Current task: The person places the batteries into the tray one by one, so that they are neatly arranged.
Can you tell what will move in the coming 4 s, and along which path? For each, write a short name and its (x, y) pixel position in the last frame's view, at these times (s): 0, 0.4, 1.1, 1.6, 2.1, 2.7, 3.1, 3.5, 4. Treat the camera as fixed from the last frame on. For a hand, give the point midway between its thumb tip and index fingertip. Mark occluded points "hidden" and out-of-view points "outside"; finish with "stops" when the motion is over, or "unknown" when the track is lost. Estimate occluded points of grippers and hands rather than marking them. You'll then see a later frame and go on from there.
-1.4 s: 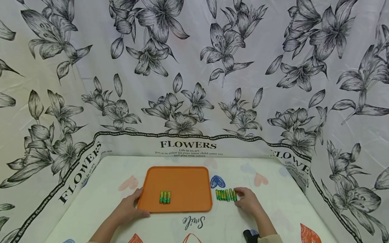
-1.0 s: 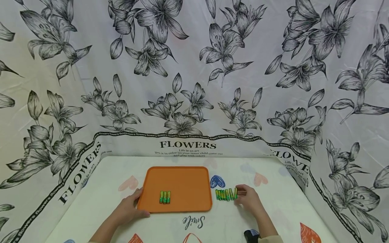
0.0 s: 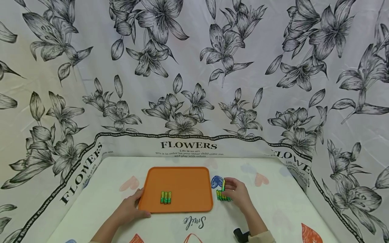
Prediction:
green and yellow battery: (223, 185) (215, 187) (204, 188) (199, 189) (194, 190) (189, 191) (184, 193) (181, 195) (176, 196)
right hand: (219, 187) (211, 189) (200, 190) (194, 190) (189, 192) (183, 193) (178, 195) (175, 197) (170, 198)

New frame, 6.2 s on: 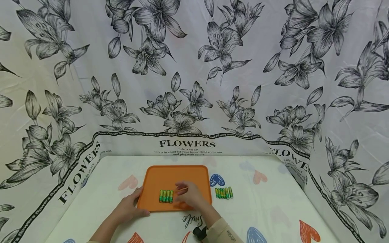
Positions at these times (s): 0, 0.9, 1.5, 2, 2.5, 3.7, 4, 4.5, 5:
green and yellow battery: (231, 192) (231, 192) (231, 192) (231, 192) (231, 192) (231, 193) (231, 193) (229, 187) (221, 185)
right hand: (170, 193) (187, 190) (201, 188) (211, 188) (224, 189) (227, 195) (227, 195) (225, 189) (216, 187)

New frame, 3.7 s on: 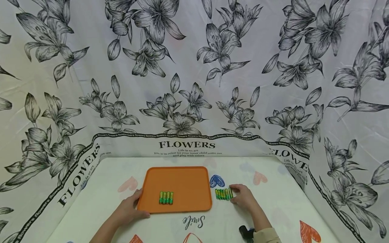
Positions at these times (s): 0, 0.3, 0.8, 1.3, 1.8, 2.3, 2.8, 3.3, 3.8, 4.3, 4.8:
green and yellow battery: (231, 194) (231, 193) (229, 188) (221, 186) (212, 185) (204, 188) (197, 188) (189, 191) (182, 193) (178, 195) (175, 197)
right hand: (227, 196) (227, 196) (225, 190) (216, 188) (207, 188) (199, 190) (191, 191) (183, 193) (177, 195) (172, 198) (169, 201)

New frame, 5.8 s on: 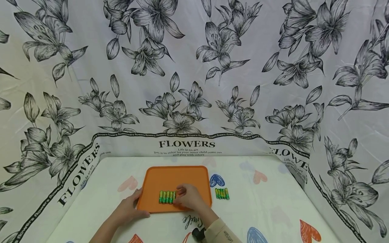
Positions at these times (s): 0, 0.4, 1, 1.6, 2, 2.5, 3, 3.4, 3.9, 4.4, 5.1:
green and yellow battery: (227, 194) (227, 194) (227, 194) (227, 194) (227, 194) (227, 194) (227, 193) (228, 193) (223, 188) (209, 187) (192, 190)
right hand: (169, 197) (178, 191) (198, 185) (215, 184) (221, 190) (222, 195) (222, 196) (224, 196) (218, 190) (203, 188) (186, 192)

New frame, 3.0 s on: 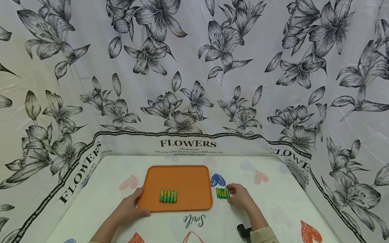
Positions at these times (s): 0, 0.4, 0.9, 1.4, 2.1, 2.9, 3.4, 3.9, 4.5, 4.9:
green and yellow battery: (228, 193) (229, 193) (224, 188) (210, 187) (193, 190) (180, 194) stops
right hand: (223, 196) (225, 195) (219, 189) (204, 188) (187, 192) (173, 197) (172, 198) (172, 198) (181, 190) (191, 186)

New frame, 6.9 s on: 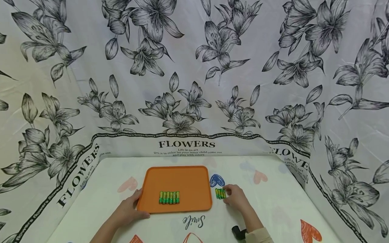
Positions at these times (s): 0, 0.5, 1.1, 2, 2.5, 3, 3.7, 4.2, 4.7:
green and yellow battery: (224, 193) (222, 192) (203, 192) (182, 196) stops
right hand: (220, 197) (218, 195) (198, 194) (175, 199) (174, 200) (174, 201) (187, 194) (204, 191) (218, 193)

